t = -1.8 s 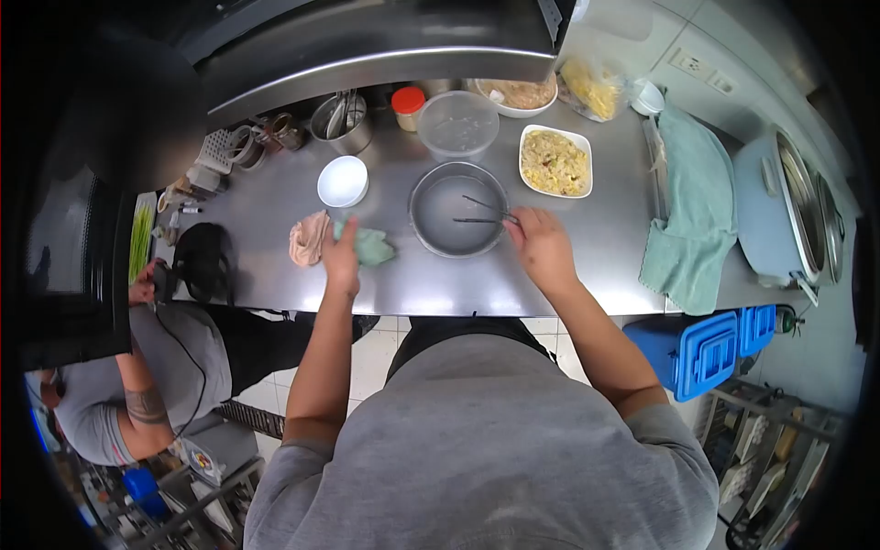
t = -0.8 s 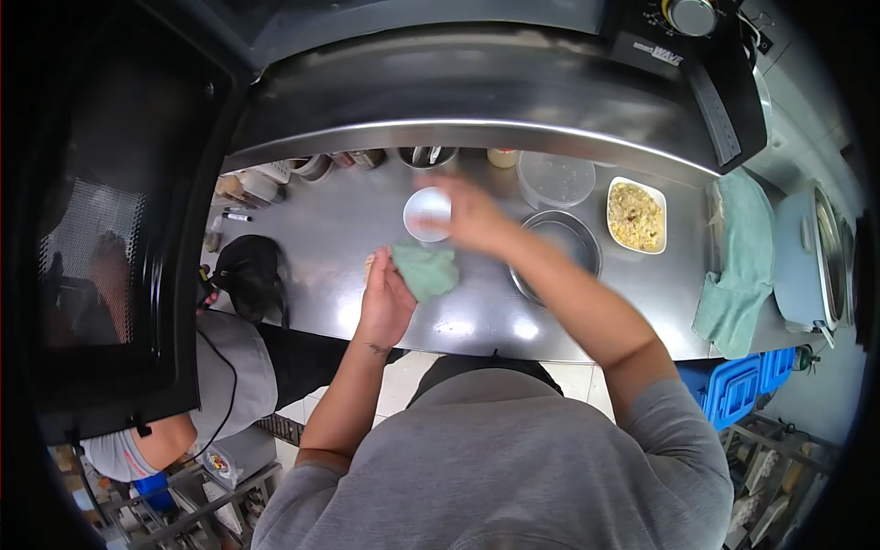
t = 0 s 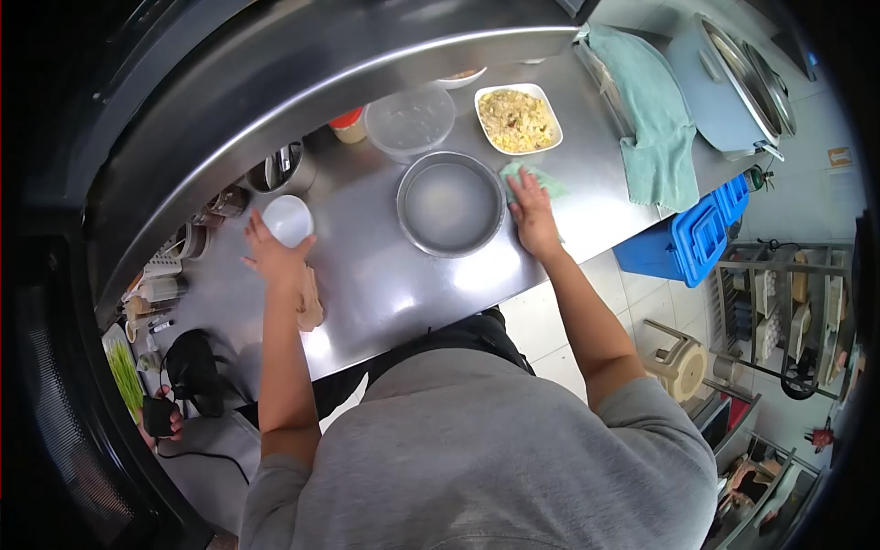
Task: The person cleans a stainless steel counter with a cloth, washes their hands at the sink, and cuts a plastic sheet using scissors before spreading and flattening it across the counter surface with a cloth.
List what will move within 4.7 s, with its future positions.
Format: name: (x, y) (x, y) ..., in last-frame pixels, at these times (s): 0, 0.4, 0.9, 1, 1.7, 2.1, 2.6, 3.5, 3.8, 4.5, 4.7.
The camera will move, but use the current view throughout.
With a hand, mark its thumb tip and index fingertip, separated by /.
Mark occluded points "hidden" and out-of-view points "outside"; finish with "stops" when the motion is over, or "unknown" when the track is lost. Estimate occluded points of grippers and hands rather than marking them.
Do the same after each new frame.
small green cloth: (531, 181) (563, 309) (444, 281) (394, 283) (588, 230) (588, 88) (607, 242) (586, 179) (586, 179) (578, 174) (581, 135)
pink cloth: (309, 298) (304, 286) (357, 207) (373, 241) hidden hidden (644, 227) (620, 203) (620, 203) (614, 197) (612, 171)
left hand: (309, 238)/(255, 209) (329, 314)/(317, 287) (378, 214)/(371, 190) (351, 250)/(363, 228) (147, 407)/(137, 386) (144, 468)/(124, 439) (163, 12)/(161, 14) (694, 6)/outside (709, 23)/outside (719, 91)/(727, 54) (671, 105)/(678, 67)
right hand: (517, 206)/(514, 181) (574, 307)/(564, 293) (465, 292)/(444, 273) (420, 306)/(394, 288) (587, 253)/(592, 230) (601, 107)/(602, 89) (642, 243)/(632, 235) (661, 181)/(663, 178) (677, 186)/(678, 188) (600, 190)/(593, 166) (592, 149)/(590, 126)

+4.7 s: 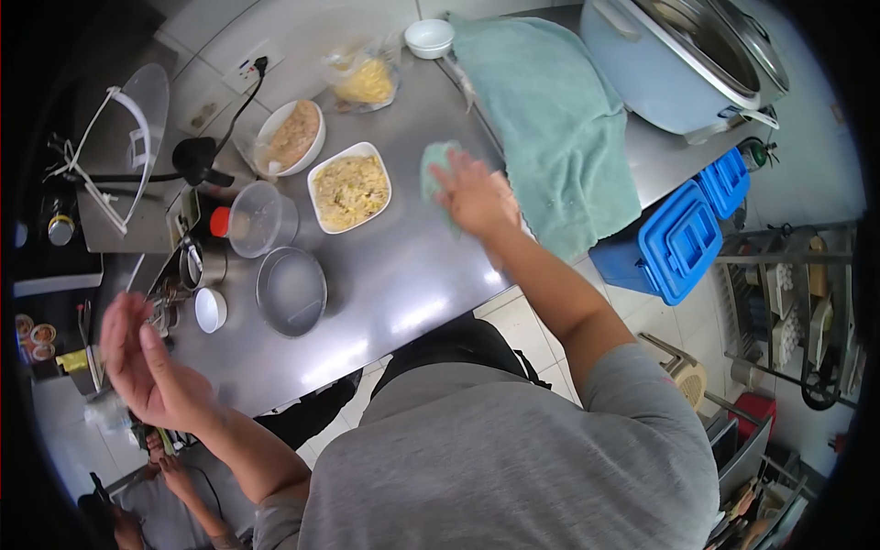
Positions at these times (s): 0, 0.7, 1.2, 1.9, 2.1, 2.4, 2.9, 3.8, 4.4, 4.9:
small green cloth: (440, 175) (357, 302) (390, 258) (380, 322) (393, 278) (399, 262) (399, 262) (399, 262) (409, 266) (644, 147)
pink cloth: (502, 202) (431, 293) (460, 284) (444, 313) (422, 331) (440, 297) (440, 297) (440, 297) (457, 297) (635, 212)
large green towel: (550, 126) (550, 126) (550, 126) (550, 126) (550, 126) (550, 126) (543, 125) (569, 241) (686, 19) (686, 19)
clear plastic container: (261, 219) (261, 219) (261, 216) (217, 282) (203, 299) (234, 255) stops
left hand: (141, 333)/(122, 312) (262, 311)/(261, 302) (236, 246)/(239, 243) (204, 315)/(208, 311) (200, 329)/(203, 325) (215, 285)/(221, 282) (371, 217)/(364, 202) (654, 260)/(642, 203) (466, 272)/(434, 251) (666, 190)/(664, 154)
right hand: (438, 195)/(435, 167) (371, 322)/(347, 304) (385, 287)/(371, 262) (391, 349)/(367, 333) (389, 307)/(381, 280) (470, 214)/(481, 186) (620, 134)/(633, 133) (690, 210)/(677, 175) (733, 82)/(728, 54) (725, 171)/(719, 160)

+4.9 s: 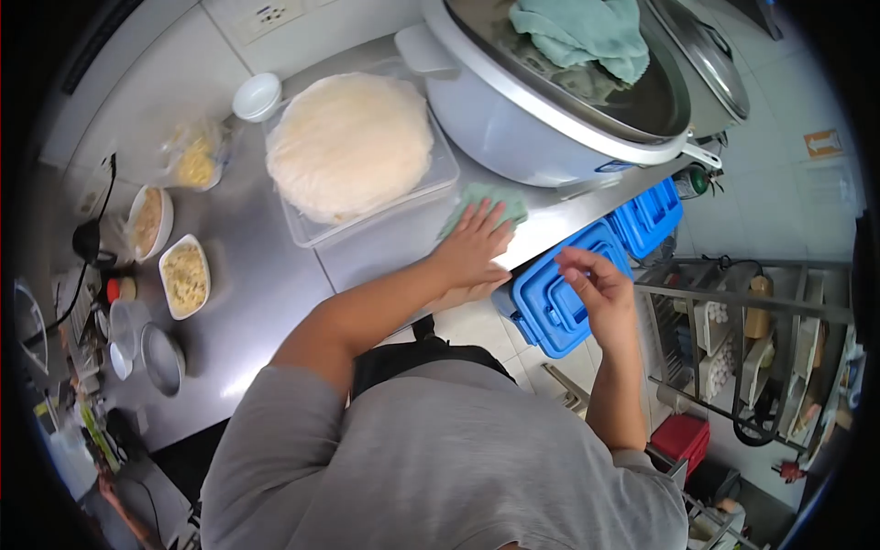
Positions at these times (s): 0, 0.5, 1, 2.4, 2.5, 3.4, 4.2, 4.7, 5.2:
small green cloth: (484, 213) (349, 288) (251, 296) (198, 346) stops
pink cloth: (470, 289) (376, 335) (307, 351) (259, 358) stops
large round white bowl: (151, 223) (151, 223) (151, 223) (229, 291) (261, 306) (276, 308) stops
clear plastic meat bag: (146, 221) (146, 221) (146, 221) (225, 294) (254, 308) (196, 351) (197, 328) (284, 338) (294, 350)
lump of minced meat: (149, 221) (149, 221) (149, 221) (247, 290) (279, 305) (218, 360) (262, 320) (347, 335) (340, 316)
left hand: (504, 271)/(508, 224) (369, 335)/(370, 305) (259, 313)/(238, 295) (155, 323)/(151, 305) (174, 305)/(169, 282) (155, 261)/(166, 267) (79, 331)/(101, 308) (208, 262)/(222, 273) (273, 353)/(286, 334)
right hand: (567, 273)/(565, 253) (487, 279)/(484, 272) (282, 329)/(269, 304) (262, 306)/(261, 277) (296, 320)/(294, 291) (202, 292)/(206, 285) (256, 258)/(225, 233) (302, 302)/(267, 284) (307, 327)/(277, 299)

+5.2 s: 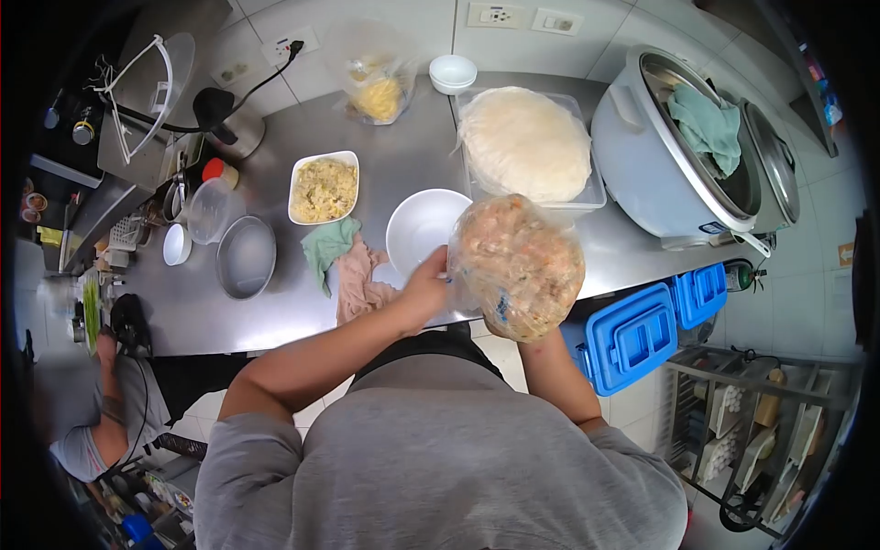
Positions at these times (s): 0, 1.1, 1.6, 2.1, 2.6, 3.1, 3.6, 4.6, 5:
clear plastic meat bag: (514, 265) (445, 238) (433, 205) (427, 224) (414, 211) (397, 211) (407, 227) (195, 359) (161, 403)
lump of minced meat: (520, 267) (447, 260) stops
left hand: (469, 269)/(477, 261) (459, 184)/(473, 184) (370, 143)/(393, 127) (420, 235)/(406, 194) (367, 205)/(389, 190) (365, 202)/(384, 184) (330, 230)/(348, 199) (164, 390)/(155, 361) (145, 425)/(134, 408)
right hand: (543, 247)/(509, 221) (462, 259)/(461, 254) (485, 214)/(480, 196) (449, 216)/(438, 181) (465, 240)/(465, 189) (438, 237)/(447, 210) (486, 201)/(491, 190) (450, 254)/(448, 258) (257, 279)/(259, 285)

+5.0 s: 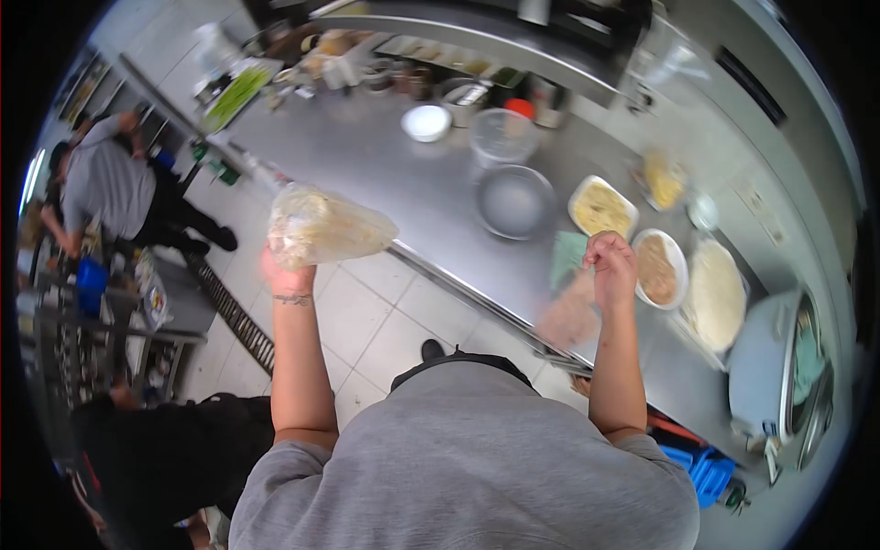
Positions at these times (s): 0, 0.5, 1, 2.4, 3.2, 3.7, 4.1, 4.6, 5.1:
clear plastic meat bag: (325, 227) (221, 240) (162, 280) (135, 278) hidden hidden hidden hidden hidden
left hand: (274, 225)/(286, 200) (194, 249)/(196, 229) (146, 293)/(145, 279) (148, 255)/(150, 260) (128, 176)/(129, 180) (130, 123)/(129, 128) (133, 109)/(133, 113) (150, 97)/(151, 99) (148, 85)/(149, 86)
right hand: (603, 246)/(600, 250) (352, 152)/(354, 159) (195, 168)/(198, 170) (149, 163)/(150, 163) (137, 143)/(137, 142) (141, 122)/(141, 123) (146, 105)/(146, 106) (186, 97)/(185, 98) (160, 77)/(160, 78)

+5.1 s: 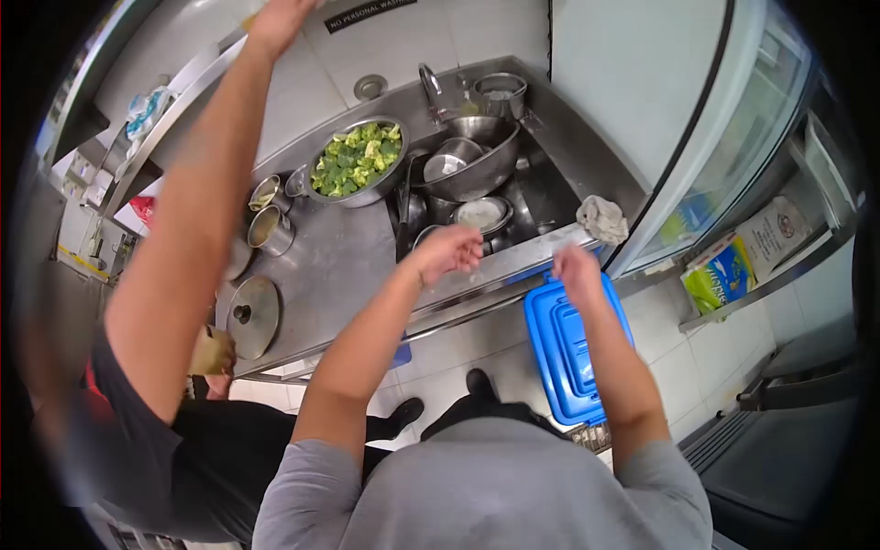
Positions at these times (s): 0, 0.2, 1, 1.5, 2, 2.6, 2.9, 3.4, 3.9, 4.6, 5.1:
left hand: (476, 232)/(479, 242) (436, 165)/(440, 174) (425, 119)/(432, 124) (433, 106)/(440, 112) (443, 107)/(449, 111) (450, 117)/(448, 121) (415, 164)/(411, 163) (292, 386)/(301, 376) outside (558, 531)/(564, 524) outside
right hand: (567, 253)/(566, 261) (522, 147)/(522, 154) (449, 115)/(453, 116) (437, 102)/(432, 113) (444, 105)/(435, 112) (448, 110)/(450, 112) (451, 106)/(450, 110) (353, 165)/(347, 161) outside (358, 490)/(357, 484) outside

